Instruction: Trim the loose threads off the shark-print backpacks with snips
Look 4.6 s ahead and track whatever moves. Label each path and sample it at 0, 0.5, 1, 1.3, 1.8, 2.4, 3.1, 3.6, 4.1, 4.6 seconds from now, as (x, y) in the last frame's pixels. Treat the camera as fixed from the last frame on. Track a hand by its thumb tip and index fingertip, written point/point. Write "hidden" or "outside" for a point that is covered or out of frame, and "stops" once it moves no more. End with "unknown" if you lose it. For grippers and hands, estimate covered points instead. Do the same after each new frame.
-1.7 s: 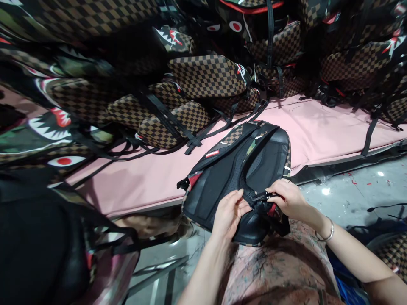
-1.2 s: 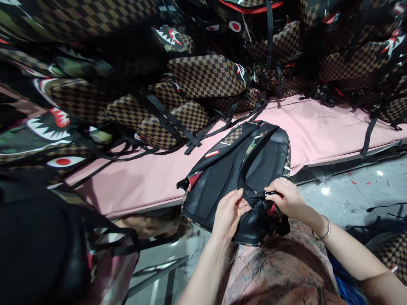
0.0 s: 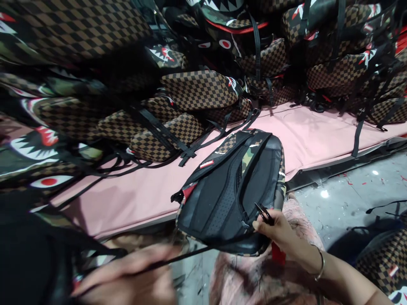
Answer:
black thread snips with red ribbon: (265, 213) (259, 216) (248, 215) (248, 214) (259, 205) (253, 212) (262, 195) (259, 195) (254, 211) (254, 212)
right hand: (251, 225)/(259, 232) (261, 221)/(258, 216) (251, 217)/(250, 217) (252, 216)/(250, 215) (258, 211)/(255, 208) (255, 217)/(252, 213) (251, 206)/(255, 201) (256, 200)/(254, 196) (259, 214)/(254, 210) (259, 214)/(258, 216)

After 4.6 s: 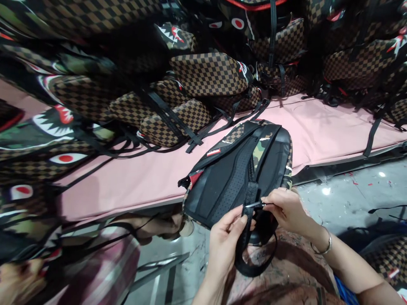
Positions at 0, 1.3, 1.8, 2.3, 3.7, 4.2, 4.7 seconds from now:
checkered camo shark-print backpack: (239, 176) (227, 186) (219, 189) (217, 186) (215, 184) (210, 185) (235, 127)
black thread snips with red ribbon: (261, 204) hidden hidden hidden (291, 169) (282, 151) (283, 125)
left hand: (248, 217)/(246, 208) (234, 195)/(234, 179) (277, 169)/(275, 170) (275, 166)/(274, 168) (235, 197)/(244, 188) unknown

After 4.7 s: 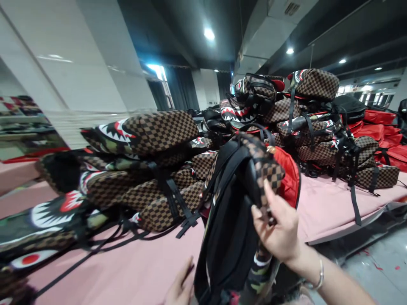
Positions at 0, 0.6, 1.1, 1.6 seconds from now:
checkered camo shark-print backpack: (245, 220) (234, 232) (236, 232) (237, 230)
black thread snips with red ribbon: (267, 216) (221, 257) (241, 209) (239, 207)
right hand: (257, 214)/(263, 184) (222, 262)/(225, 217) (238, 218)/(239, 210) (240, 213)/(236, 212)

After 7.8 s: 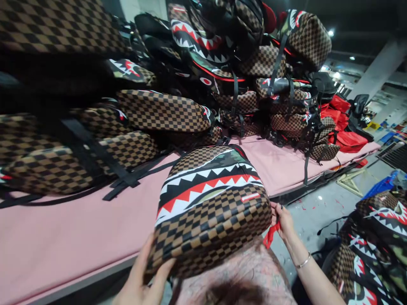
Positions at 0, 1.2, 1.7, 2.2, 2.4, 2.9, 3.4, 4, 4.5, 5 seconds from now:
checkered camo shark-print backpack: (210, 208) (201, 219) (124, 224) (191, 222) (187, 224) (189, 222) (183, 227) (186, 223) stops
black thread snips with red ribbon: (277, 212) (266, 225) (235, 257) outside outside outside (180, 291) (116, 273) (125, 270) (123, 270)
left hand: (167, 258)/(147, 239) (144, 298)/(151, 270) unknown
right hand: (275, 204)/(269, 204) (260, 227)/(255, 224) (171, 264)/(152, 232) (198, 302)/outside (210, 300)/outside (213, 297)/outside (193, 282)/(164, 296) (108, 289)/(114, 276) (119, 277)/(129, 275) (100, 291)/(123, 269)

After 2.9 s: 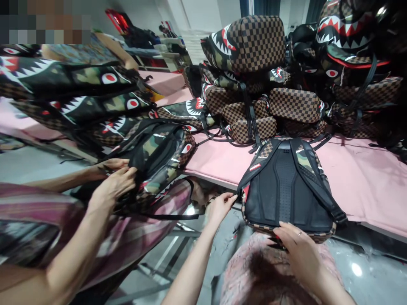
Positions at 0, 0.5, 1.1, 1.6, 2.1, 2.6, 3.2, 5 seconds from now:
black thread snips with red ribbon: (276, 242) (278, 225) (253, 189) (256, 190) (257, 189) (261, 185) (262, 189) (256, 193)
left hand: (235, 196)/(234, 197) (229, 188)/(230, 187) (243, 184)/(243, 182) (248, 184)/(245, 185) (247, 185)/(244, 184) (252, 191)/(250, 185) (254, 189)/(252, 184) (251, 192)/(249, 194)
right hand: (291, 249)/(273, 234) (286, 227)/(271, 219) (250, 193)/(253, 189) (253, 191)/(257, 194) (250, 192)/(257, 189) (252, 189)/(258, 189) (265, 193)/(266, 190) (252, 198)/(255, 196)

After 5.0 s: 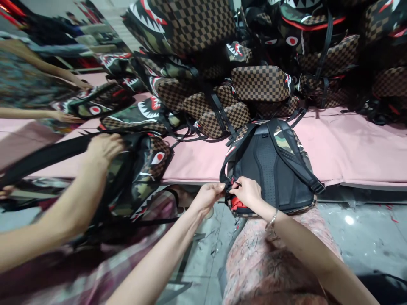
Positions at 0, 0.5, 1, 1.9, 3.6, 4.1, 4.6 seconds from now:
checkered camo shark-print backpack: (272, 168) (271, 169) (271, 169) (270, 168) hidden (263, 171) (256, 171)
black thread snips with red ribbon: (235, 186) (235, 187) (235, 186) (233, 185) (261, 185) (324, 185) (294, 187)
right hand: (231, 191)/(234, 189) (232, 191)/(234, 188) (240, 188)/(237, 183) (240, 186)/(237, 182) (260, 192)/(257, 182) (313, 191)/(316, 174) (293, 187)/(292, 187)

